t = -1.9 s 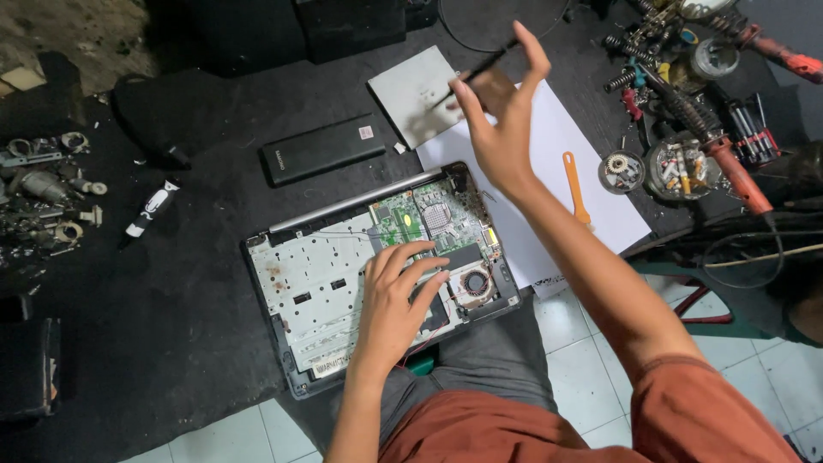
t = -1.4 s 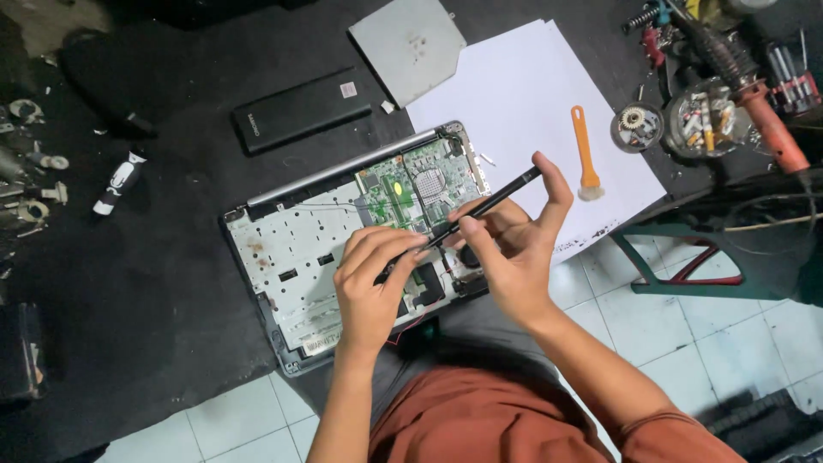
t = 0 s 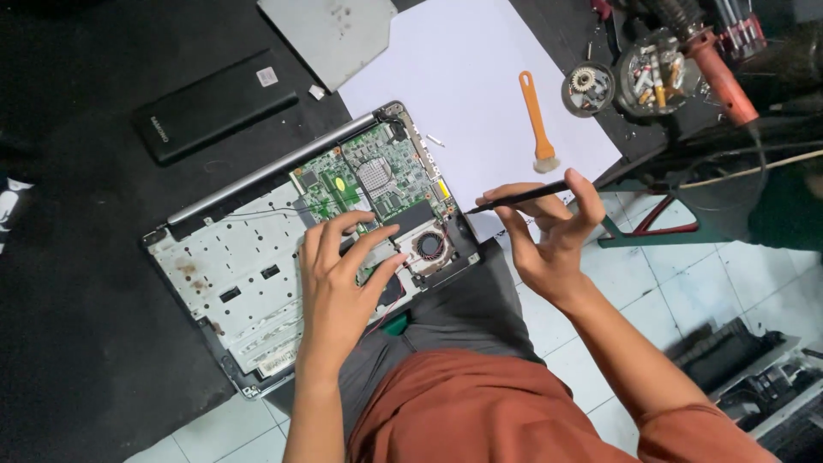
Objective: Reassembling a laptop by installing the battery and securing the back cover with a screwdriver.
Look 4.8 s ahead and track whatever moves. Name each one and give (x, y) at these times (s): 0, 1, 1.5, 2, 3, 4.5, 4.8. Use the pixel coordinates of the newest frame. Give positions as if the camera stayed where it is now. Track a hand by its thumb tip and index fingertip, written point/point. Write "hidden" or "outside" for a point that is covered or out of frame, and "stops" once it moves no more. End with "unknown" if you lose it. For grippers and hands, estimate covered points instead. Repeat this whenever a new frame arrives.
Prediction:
black precision screwdriver: (521, 198) (475, 209) (477, 208) (481, 210) (518, 139) (500, 309) (493, 314)
left hand: (404, 257)/(396, 233) (402, 256)/(395, 232) (402, 256)/(395, 234) (403, 257)/(394, 233) (404, 260)/(397, 233) (415, 326)/(415, 314) (409, 328)/(411, 325)
right hand: (498, 209)/(570, 166) (470, 216)/(492, 187) (466, 218)/(498, 180) (469, 217)/(502, 188) (479, 155)/(554, 90) (481, 325)/(552, 271) (472, 331)/(543, 275)

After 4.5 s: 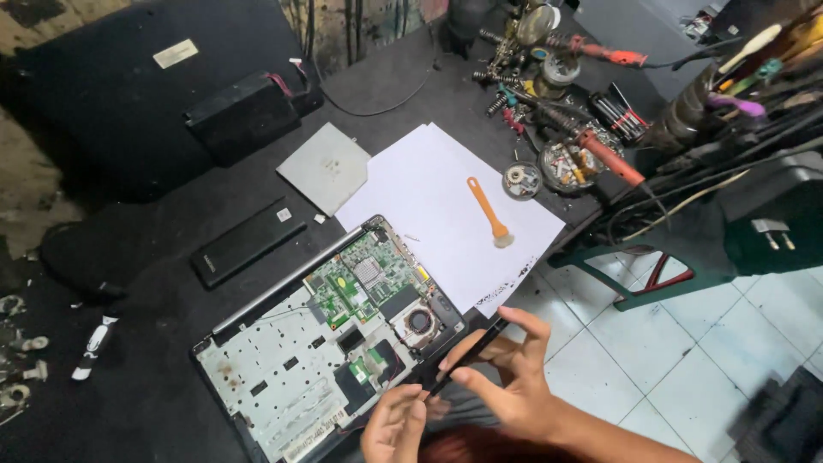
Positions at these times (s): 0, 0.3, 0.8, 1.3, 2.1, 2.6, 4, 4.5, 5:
black precision screwdriver: (468, 355) (462, 359) (481, 359) (475, 361) (434, 374) (311, 427) outside (309, 459) (323, 455)
left hand: (422, 398)/(423, 389) (419, 403)/(422, 401) (411, 404)/(410, 403) (390, 376)/(391, 378) (385, 384)/(376, 368) (320, 448)/(258, 411) (293, 460)/(236, 426) (294, 461)/(241, 424) (296, 462)/(241, 422)
right hand: (459, 372)/(498, 317) (451, 377)/(489, 320) (441, 377)/(462, 365) (462, 370)/(541, 354) (434, 385)/(424, 364) (340, 424)/(321, 397) outside/(330, 449) outside outside/(330, 445)

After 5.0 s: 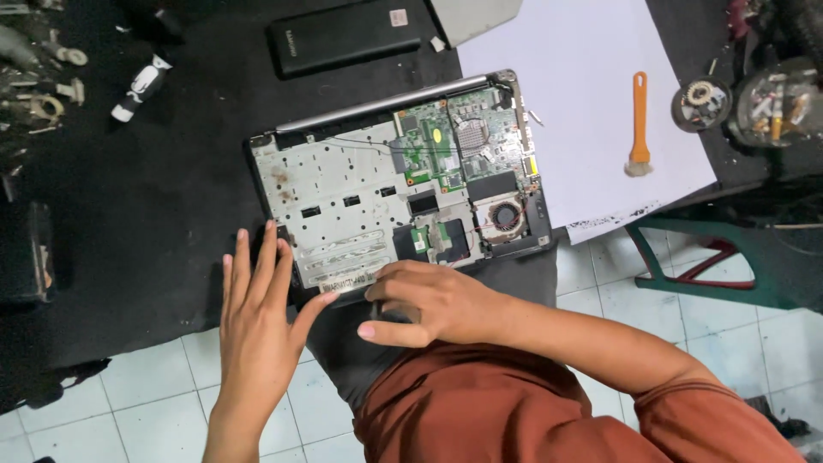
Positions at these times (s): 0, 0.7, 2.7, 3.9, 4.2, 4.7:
black precision screwdriver: (377, 309) (580, 196) (571, 150) (564, 154) stops
flat black laptop battery: hidden hidden hidden (356, 272) (358, 236) (350, 243)
right hand: (370, 336)/(374, 299) (556, 224)/(656, 179) (557, 148)/(568, 112) (378, 234)/(368, 227) (383, 197)/(373, 192) (368, 209)/(363, 185)

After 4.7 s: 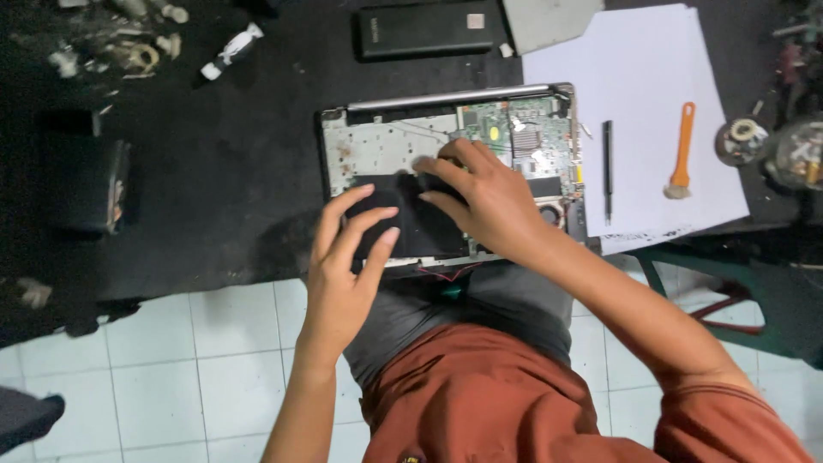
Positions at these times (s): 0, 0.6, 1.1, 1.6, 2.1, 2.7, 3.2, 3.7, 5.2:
left hand: (392, 232)/(394, 211) (442, 221)/(432, 174) (445, 227)/(440, 181) (437, 213)/(426, 168) (440, 217)/(429, 174) (441, 216)/(428, 175) (441, 216)/(429, 175) (453, 180)/(455, 165) (460, 172)/(461, 168)
right hand: (426, 192)/(426, 168) (484, 193)/(495, 186) (482, 177)/(486, 179) (486, 172)/(489, 176) (481, 174)/(485, 177) (480, 175)/(485, 178) (478, 173)/(483, 174) (495, 164)/(491, 159) (492, 166)/(489, 168)

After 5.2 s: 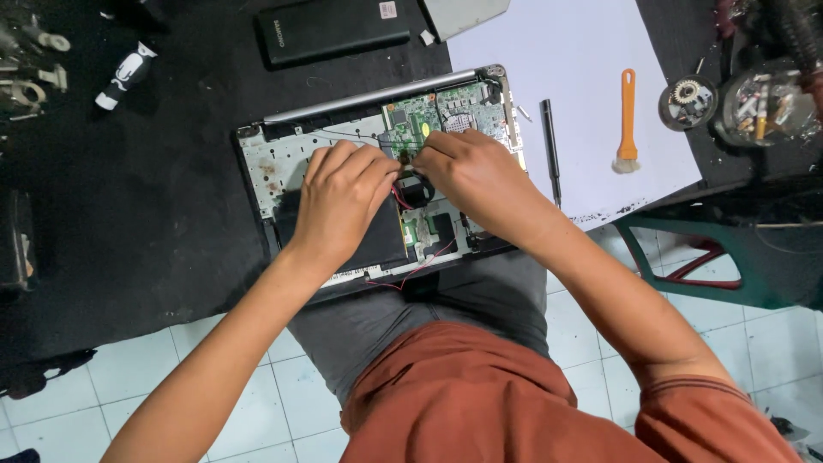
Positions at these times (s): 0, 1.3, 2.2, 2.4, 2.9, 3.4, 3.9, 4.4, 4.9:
left hand: (394, 175)/(394, 171) (347, 219)/(345, 192) (419, 199)/(422, 186) (426, 197)/(431, 179) (450, 189)/(445, 183) (454, 194)/(455, 190) (449, 192)/(441, 191) (450, 193)/(438, 190) (439, 180)/(439, 184)
right hand: (427, 164)/(425, 167) (505, 263)/(502, 261) (503, 260)/(501, 261) (508, 267)/(502, 267) (504, 200)/(509, 190) (509, 178)/(505, 173) (498, 172)/(494, 166) (505, 166)/(500, 160) (508, 175)/(505, 172)

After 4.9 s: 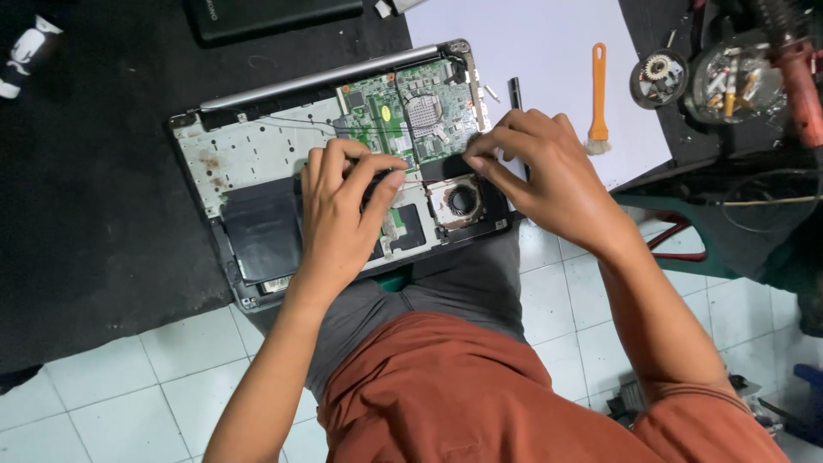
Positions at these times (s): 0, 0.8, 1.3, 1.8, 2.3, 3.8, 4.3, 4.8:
dark grey laptop back cover: hidden hidden hidden hidden hidden (425, 245) (378, 208) (364, 190)
left hand: (397, 172)/(399, 176) (353, 281)/(345, 219) (358, 284)/(348, 226) (359, 283)/(348, 227) (366, 285)/(356, 229) (222, 313)/(266, 287) (310, 330)/(206, 278) (307, 303)/(215, 257)
right hand: (473, 164)/(470, 160) (399, 214)/(382, 202) (337, 184)/(334, 164) (337, 177)/(326, 165) unknown

